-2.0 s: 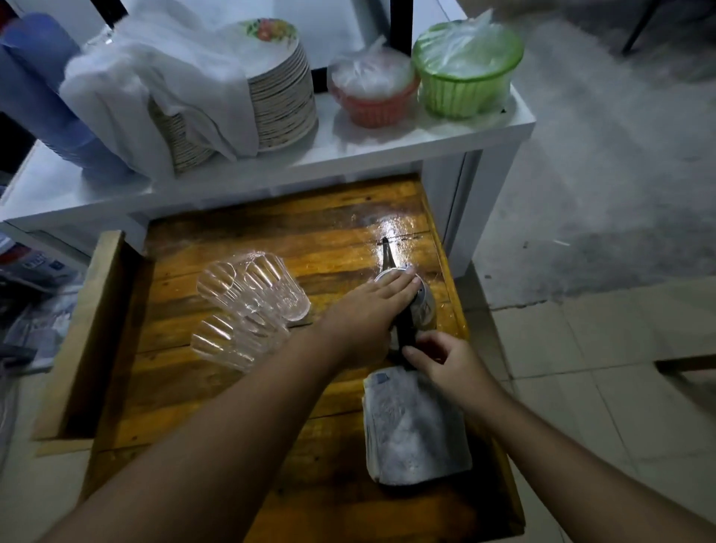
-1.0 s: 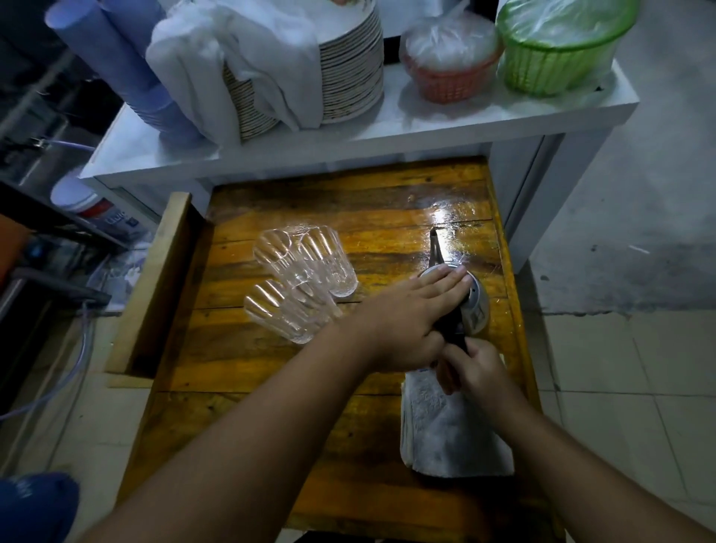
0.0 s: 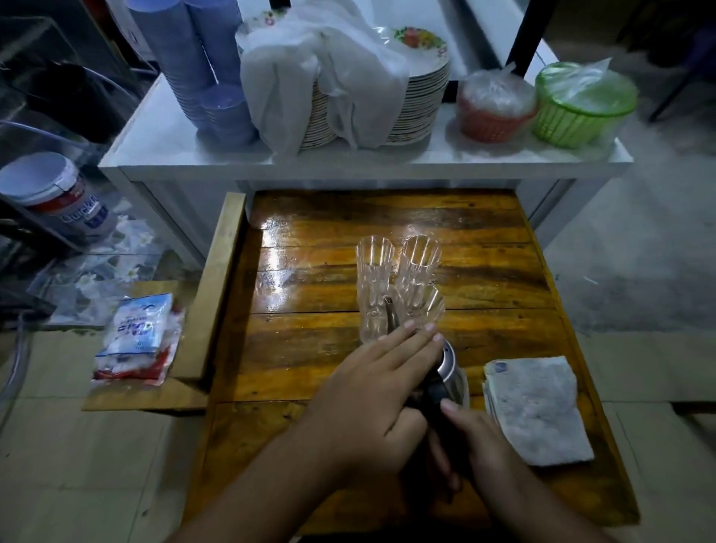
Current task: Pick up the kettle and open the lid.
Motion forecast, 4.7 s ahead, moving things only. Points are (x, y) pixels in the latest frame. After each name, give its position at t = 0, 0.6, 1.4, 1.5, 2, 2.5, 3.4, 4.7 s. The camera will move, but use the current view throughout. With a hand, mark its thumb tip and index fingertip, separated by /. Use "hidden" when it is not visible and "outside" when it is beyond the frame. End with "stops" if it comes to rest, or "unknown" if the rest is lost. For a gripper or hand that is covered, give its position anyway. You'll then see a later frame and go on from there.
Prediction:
steel kettle with black handle: (439, 392) (411, 393) (410, 395) (409, 396) (410, 396) (414, 398) (417, 396) (460, 381)
left hand: (415, 401)/(443, 326) (391, 366)/(424, 311) (386, 373)/(415, 310) (385, 374)/(416, 311) (385, 376)/(414, 311) (387, 375)/(412, 311) (388, 380)/(413, 313) (425, 398)/(440, 323)
right hand: (433, 398)/(440, 475) (410, 375)/(415, 457) (416, 380)/(399, 444) (425, 382)/(400, 441) (429, 379)/(408, 433) (437, 379)/(420, 421) (435, 404)/(409, 402) (465, 436)/(437, 416)

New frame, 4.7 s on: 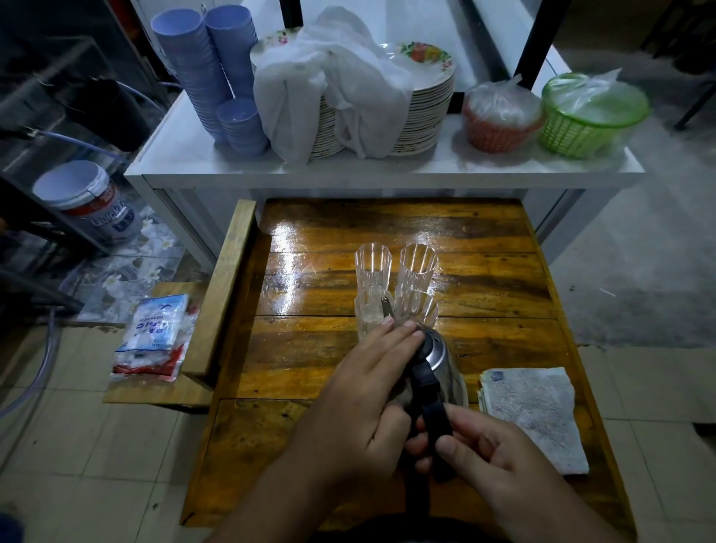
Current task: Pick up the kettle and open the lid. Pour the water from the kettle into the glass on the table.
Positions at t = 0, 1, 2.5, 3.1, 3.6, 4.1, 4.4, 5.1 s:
steel kettle with black handle: (431, 383) (395, 329) (407, 299) (408, 295) (413, 289) (411, 289) (408, 294) (408, 307)
left hand: (396, 397)/(417, 328) (379, 299)/(399, 239) (372, 192)/(401, 227) (375, 167)/(397, 223) (374, 165)/(398, 214) (374, 164)/(400, 212) (380, 164)/(405, 215) (409, 158)/(433, 224)
right hand: (435, 435)/(410, 415) (415, 332)/(390, 321) (417, 245)/(397, 263) (411, 238)/(395, 258) (413, 230)/(399, 252) (415, 231)/(399, 251) (426, 242)/(406, 260) (468, 282)/(442, 293)

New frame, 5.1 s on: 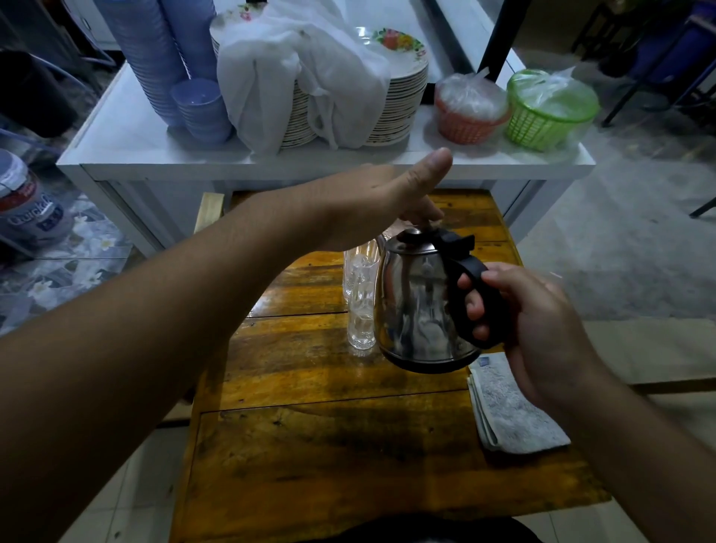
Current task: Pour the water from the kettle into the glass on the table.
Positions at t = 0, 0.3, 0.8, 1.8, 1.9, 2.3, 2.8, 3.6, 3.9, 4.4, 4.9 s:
steel kettle with black handle: (427, 302) (441, 313) (507, 371) (513, 360) (512, 359) (518, 355) (529, 352) (518, 358) (517, 373) (523, 386) (539, 305)
left hand: (434, 145)/(445, 216) (469, 151)/(475, 228) (494, 221)/(493, 281) (478, 231)/(467, 269) (478, 228)/(465, 267) (482, 224)/(467, 262) (482, 211)/(474, 258) (477, 235)/(469, 271) (495, 244)/(483, 286) (523, 261)/(504, 302) (535, 175)/(514, 215)
right hand: (486, 274)/(462, 287) (509, 302)/(484, 311) (536, 339)/(523, 359) (518, 306)/(503, 329) (517, 304)/(502, 327) (522, 295)/(513, 322) (530, 289)/(521, 316) (525, 303)/(515, 331) (541, 330)/(529, 356) (558, 364)/(551, 384) (569, 262)/(552, 288)

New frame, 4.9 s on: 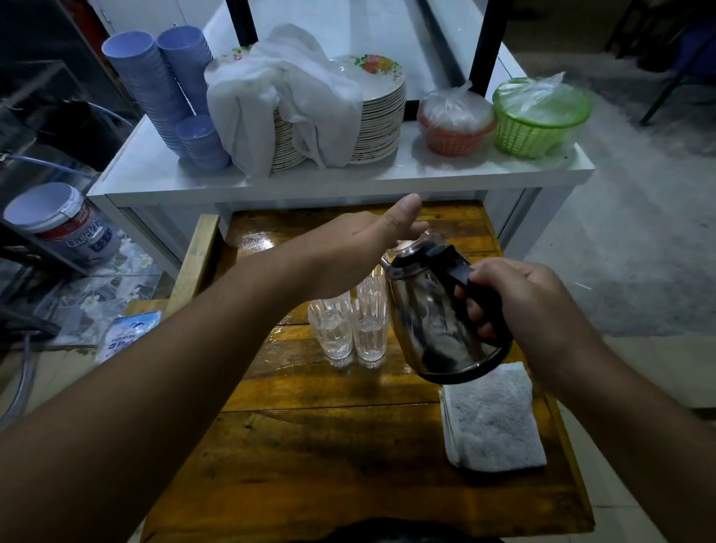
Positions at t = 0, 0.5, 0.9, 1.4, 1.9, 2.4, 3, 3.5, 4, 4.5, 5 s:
steel kettle with black handle: (442, 313) (432, 282) (429, 269) (430, 259) (430, 249) (425, 240) (424, 232) (425, 227) (423, 219) (418, 219) (442, 239)
left hand: (409, 190)/(429, 227) (386, 184)/(403, 214) (367, 177)/(382, 204) (360, 180)/(377, 209) (352, 179)/(370, 208) (332, 175)/(363, 210) (319, 168)/(361, 214) (316, 169)/(358, 216) (311, 163)/(357, 211) (307, 169)/(353, 214) (347, 164)/(383, 214)
right hand: (474, 271)/(457, 297) (435, 227)/(423, 250) (414, 206)/(413, 228) (400, 196)/(407, 222) (394, 187)/(407, 211) (387, 185)/(401, 203) (380, 180)/(404, 184) (373, 180)/(395, 186) (361, 178)/(383, 174) (356, 176)/(379, 173) (423, 183)/(425, 197)

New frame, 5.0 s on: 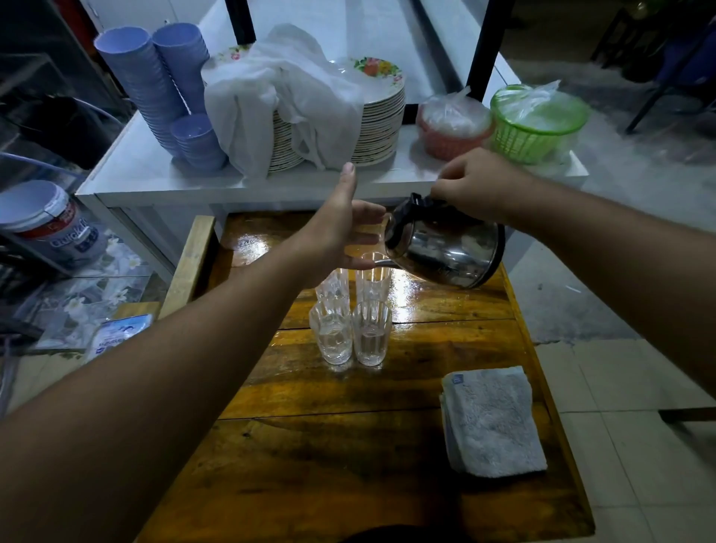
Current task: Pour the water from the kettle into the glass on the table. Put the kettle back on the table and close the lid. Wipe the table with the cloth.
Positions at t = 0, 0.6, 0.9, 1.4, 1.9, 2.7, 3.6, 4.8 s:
steel kettle with black handle: (444, 243) (471, 282) (488, 322) (496, 324) (482, 306) stops
folded grey cloth: (492, 422) (492, 422) (492, 422) (492, 422) (487, 414) (417, 432) (399, 435) (501, 431)
left hand: (352, 168)/(387, 218) (498, 207)/(485, 230) (536, 276)/(516, 264) (531, 293)/(515, 274) (373, 447)/(343, 390) (310, 444)/(289, 382) (343, 439)/(323, 381) (390, 347)/(373, 317)
right hand: (428, 188)/(429, 202) (511, 249)/(505, 259) (510, 310)/(500, 307) (518, 332)/(517, 327) (466, 440)/(471, 396) (381, 452)/(402, 401) (377, 455)/(392, 406) (450, 344)/(458, 296)

